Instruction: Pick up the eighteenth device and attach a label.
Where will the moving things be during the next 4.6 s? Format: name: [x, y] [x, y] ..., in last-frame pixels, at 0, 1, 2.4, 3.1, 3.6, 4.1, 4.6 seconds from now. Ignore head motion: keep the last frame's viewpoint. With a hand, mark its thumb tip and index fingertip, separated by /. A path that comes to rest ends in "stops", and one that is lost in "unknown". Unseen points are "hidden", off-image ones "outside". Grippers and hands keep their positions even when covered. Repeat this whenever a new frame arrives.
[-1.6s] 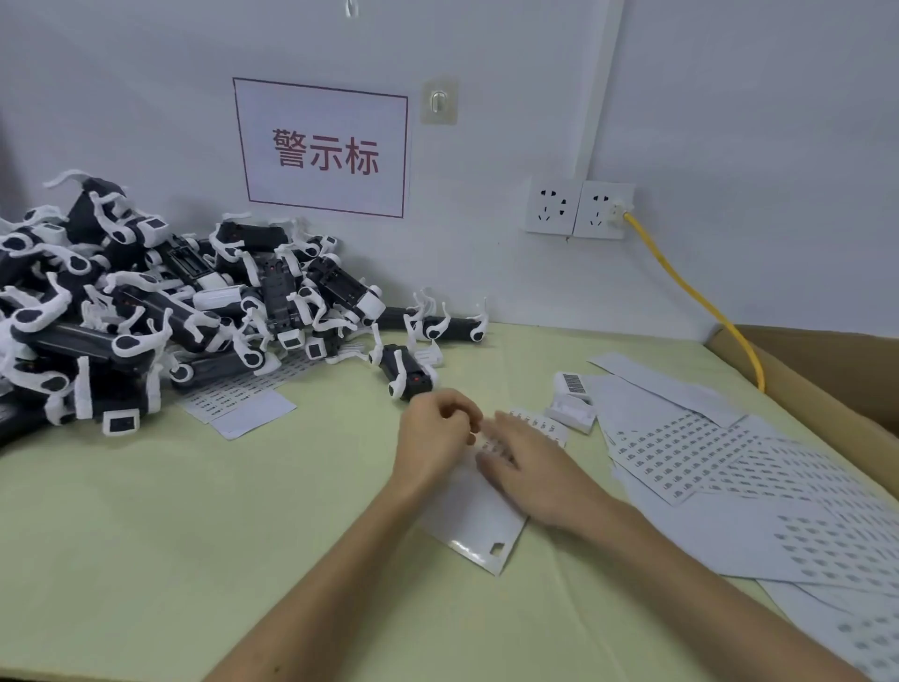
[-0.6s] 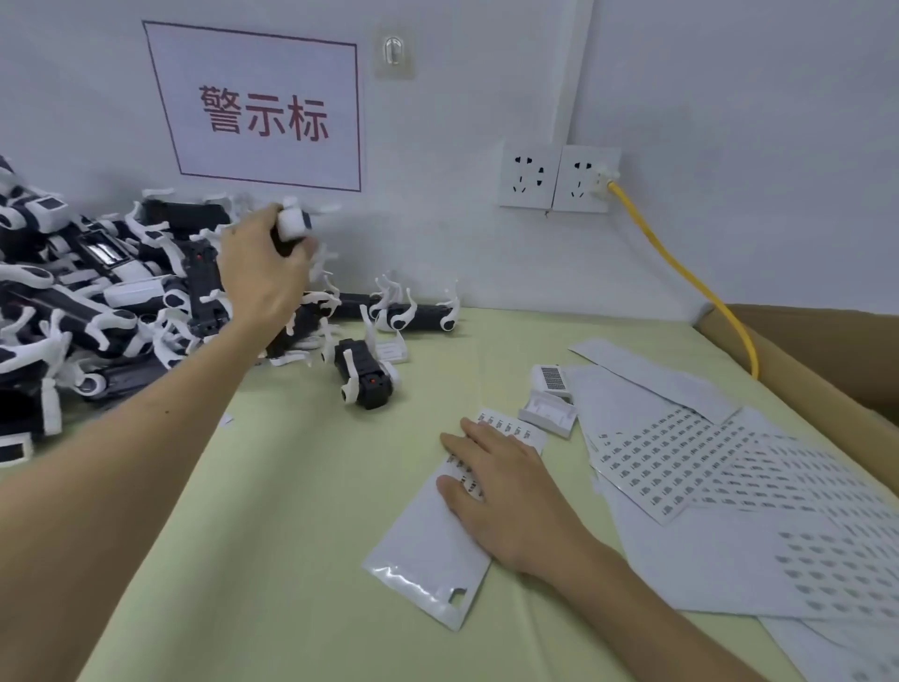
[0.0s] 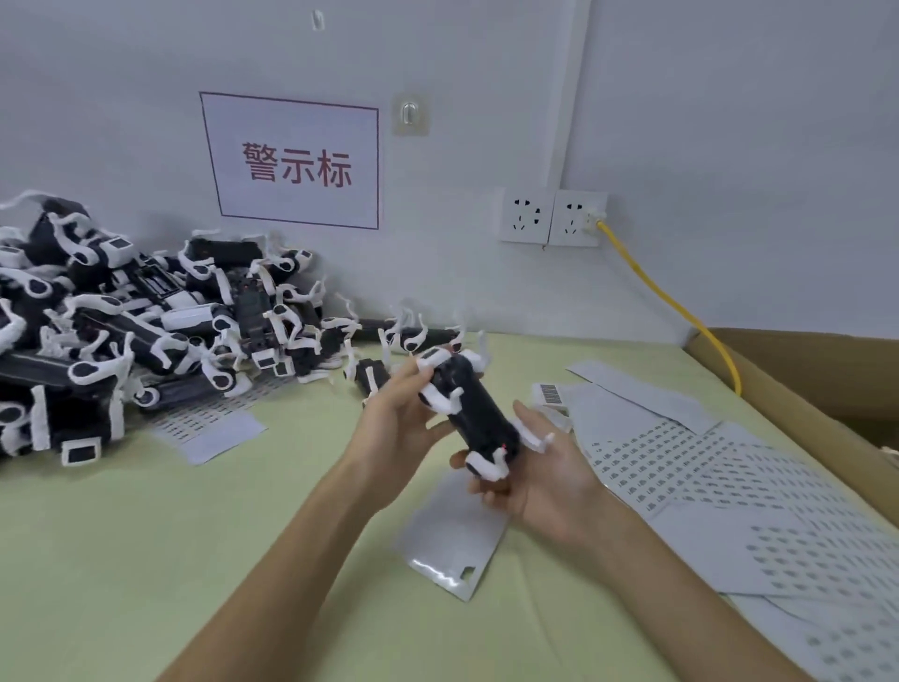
black and white robot dog device: [473, 411] [452, 393] [504, 450] [465, 415] [401, 393] [408, 409] [418, 416]
narrow white label sheet: [461, 527] [461, 527] [461, 527] [461, 527] [468, 510] [483, 476] [480, 488]
left hand: [438, 368]/[462, 370] [457, 402]/[477, 402] [510, 451]/[515, 458] [457, 402]/[488, 405] [385, 380]/[423, 388] [398, 386]/[455, 423] [469, 458]/[478, 438]
right hand: [512, 397]/[455, 423] [472, 438]/[485, 400] [515, 415]/[519, 433] [500, 419]/[485, 399] [472, 479]/[495, 423] [496, 442]/[514, 387] [494, 422]/[514, 387]

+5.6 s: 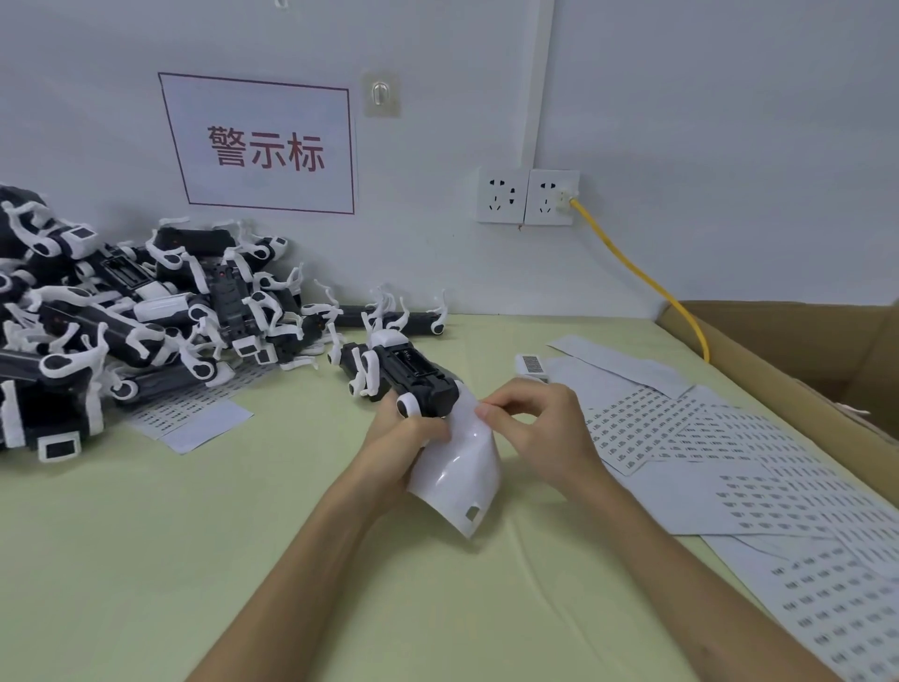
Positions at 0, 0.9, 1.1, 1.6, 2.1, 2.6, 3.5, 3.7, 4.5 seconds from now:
black and white robot dog device: [413, 377] [349, 367] [380, 367] [378, 369] [389, 369] [381, 368] [408, 359] stops
left hand: [449, 438]/[447, 410] [406, 381]/[408, 374] [431, 379]/[439, 370] [431, 381]/[436, 372] [441, 389]/[453, 384] [361, 359]/[416, 359] [417, 366]/[418, 372] [415, 366]/[417, 362] [433, 388]/[437, 381]
right hand: [482, 410]/[481, 417] [510, 395]/[507, 407] [493, 392]/[491, 401] [477, 403]/[468, 399] [474, 427]/[471, 421] [488, 391]/[476, 388] [479, 403]/[426, 391] [481, 397]/[431, 384] [474, 404]/[435, 385]

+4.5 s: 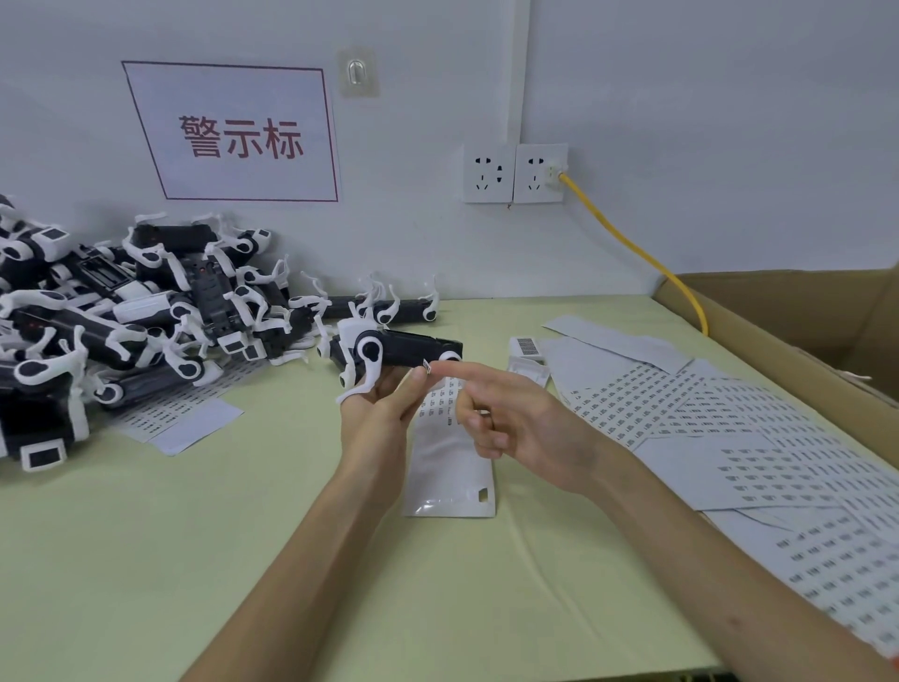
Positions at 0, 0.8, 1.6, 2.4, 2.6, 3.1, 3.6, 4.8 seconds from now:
black and white robot dog device: [400, 349] [398, 351] [398, 350] [395, 350] [393, 350] [391, 350] [384, 358] [403, 351]
left hand: [424, 376]/[428, 368] [422, 377]/[417, 375] [414, 369]/[422, 368] [417, 374]/[416, 372] [416, 374]/[416, 371] [413, 375]/[413, 371] [401, 376]/[400, 368] [415, 363]/[420, 382]
right hand: [465, 390]/[425, 372] [461, 394]/[419, 376] [460, 394]/[417, 372] [456, 396]/[414, 371] [456, 397]/[414, 371] [455, 396]/[413, 372] [442, 401]/[402, 376] [443, 394]/[450, 406]

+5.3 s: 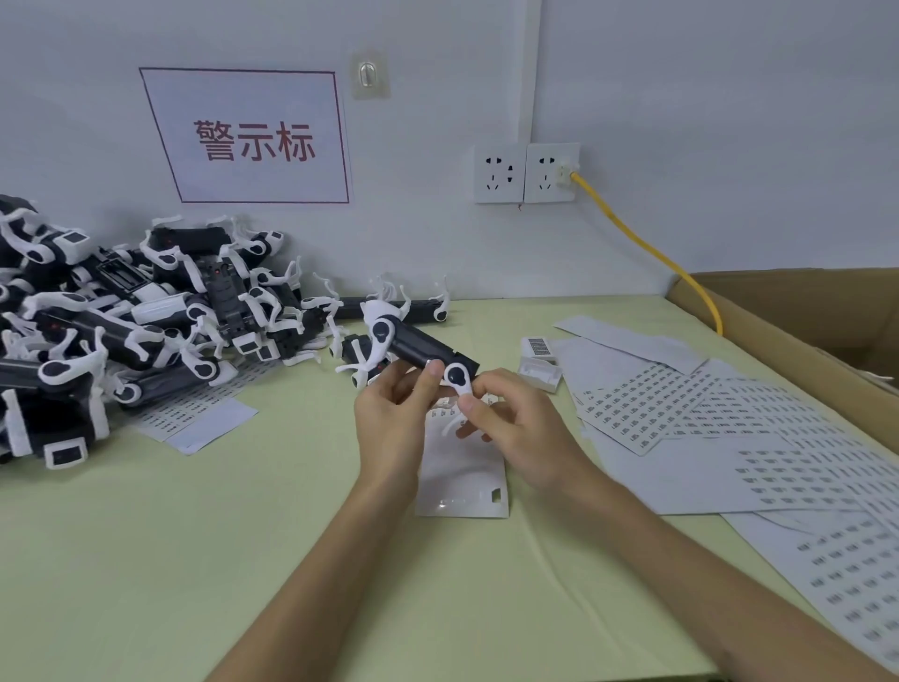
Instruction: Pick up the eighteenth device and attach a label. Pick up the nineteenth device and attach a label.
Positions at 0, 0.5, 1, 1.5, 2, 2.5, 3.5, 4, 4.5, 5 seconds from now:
black and white robot dog device: [423, 350] [433, 355] [522, 348] [806, 308] hidden hidden hidden hidden hidden hidden
black and white robot dog device: [358, 353] [358, 353] [358, 353] [358, 353] [358, 353] [358, 350] [342, 368] stops
black and white robot dog device: [419, 309] [419, 309] [419, 309] [419, 309] [419, 309] [419, 309] [398, 311] [449, 344] [452, 368] [425, 353]
left hand: [438, 364]/[442, 370] [443, 374]/[453, 372] [443, 406]/[466, 392] [473, 429]/[484, 423] [470, 425]/[486, 417] [348, 410]/[346, 390] [389, 403]/[388, 371] [443, 371]/[421, 350] [452, 366]/[461, 377] [403, 341]/[442, 339]
right hand: [458, 394]/[466, 411] [457, 393]/[484, 374] [546, 348]/[540, 356] [814, 321]/[783, 317] [519, 344]/[508, 341] [361, 378]/[372, 352] [402, 307]/[402, 321] [450, 293]/[437, 294] [455, 343]/[465, 328] [446, 368]/[434, 342]

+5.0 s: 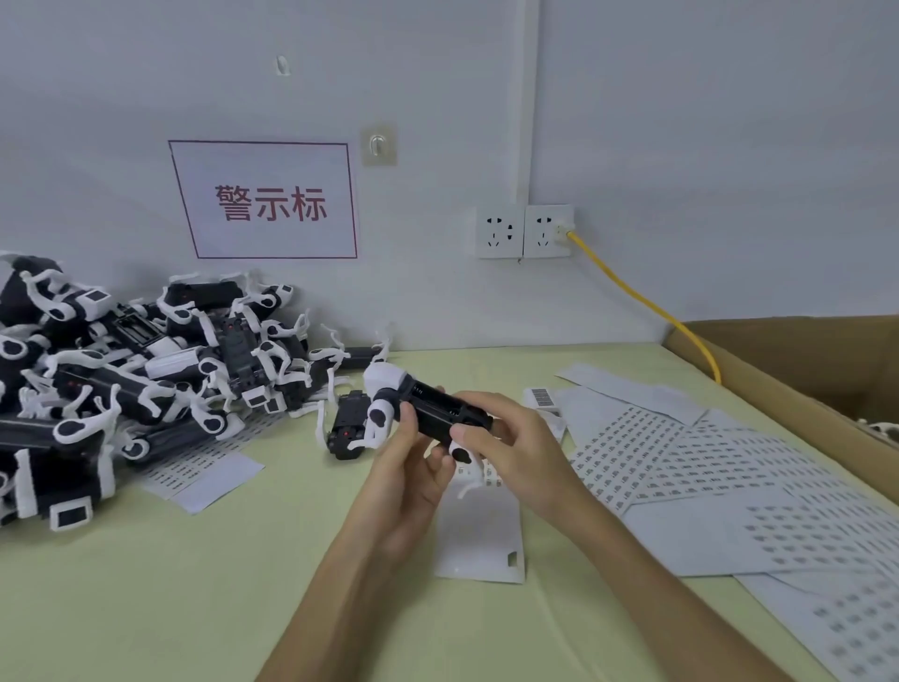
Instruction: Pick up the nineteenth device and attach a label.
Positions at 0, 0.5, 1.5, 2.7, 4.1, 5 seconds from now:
narrow white label sheet: [480, 515] [480, 515] [480, 515] [480, 515] [506, 505] [513, 473]
black and white robot dog device: [435, 412] [427, 414] [451, 422] [451, 424] [377, 410] [385, 427]
left hand: [414, 401]/[452, 398] [430, 412]/[453, 410] [437, 408]/[476, 410] [437, 403]/[477, 393] [353, 397]/[408, 395] [430, 422]/[418, 479]
right hand: [455, 427]/[443, 400] [455, 414]/[439, 415] [451, 423]/[450, 412] [465, 435]/[454, 406] [504, 465]/[468, 404] [475, 436]/[477, 435]

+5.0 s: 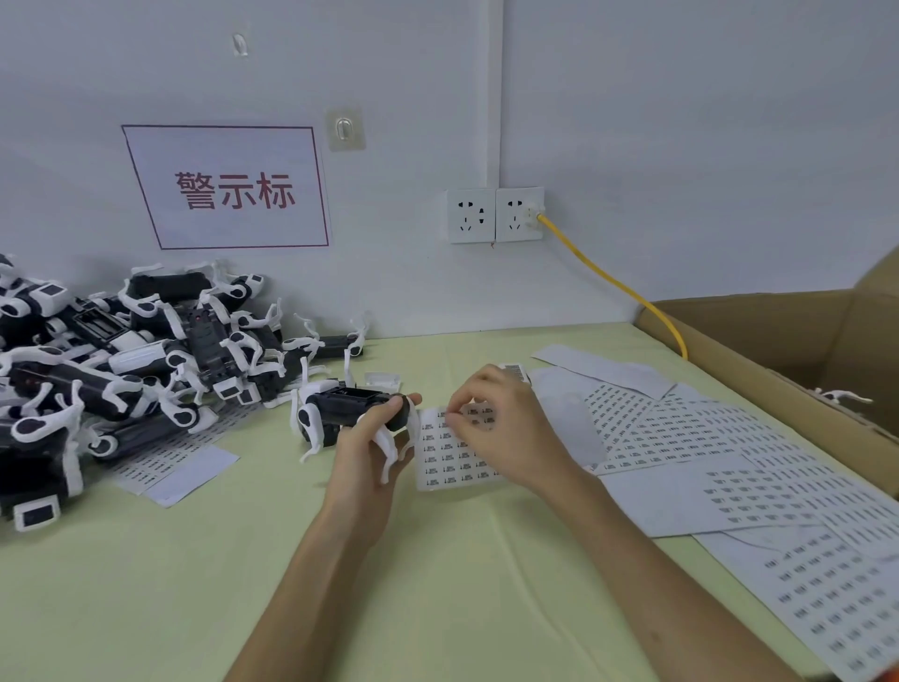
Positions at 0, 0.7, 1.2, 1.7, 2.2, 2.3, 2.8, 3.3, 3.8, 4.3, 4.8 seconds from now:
narrow white label sheet: [485, 450] [458, 460] [456, 463] [457, 463] [459, 456] [458, 454] [447, 463] stops
black and white robot dog device: [355, 411] [373, 403] [373, 403] [371, 405] [364, 410] [356, 411] [345, 404] [346, 405] [340, 405] [345, 400] [348, 404]
left hand: [402, 404]/[390, 459] [421, 415]/[424, 418] [415, 415]/[423, 413] [413, 413]/[431, 416] [407, 412]/[423, 426] [408, 405]/[414, 413] [366, 391]/[402, 395] [367, 387]/[400, 400] [357, 387]/[394, 425] [395, 392]/[412, 435] [348, 394]/[387, 392]
right hand: [448, 416]/[450, 415] [434, 422]/[438, 431] [439, 420]/[436, 430] [436, 425]/[435, 430] [462, 403]/[458, 413] [464, 396]/[461, 405] [446, 391]/[454, 409] [443, 393]/[451, 412] [436, 413]/[430, 419] [437, 406]/[437, 410] [434, 397]/[422, 414]

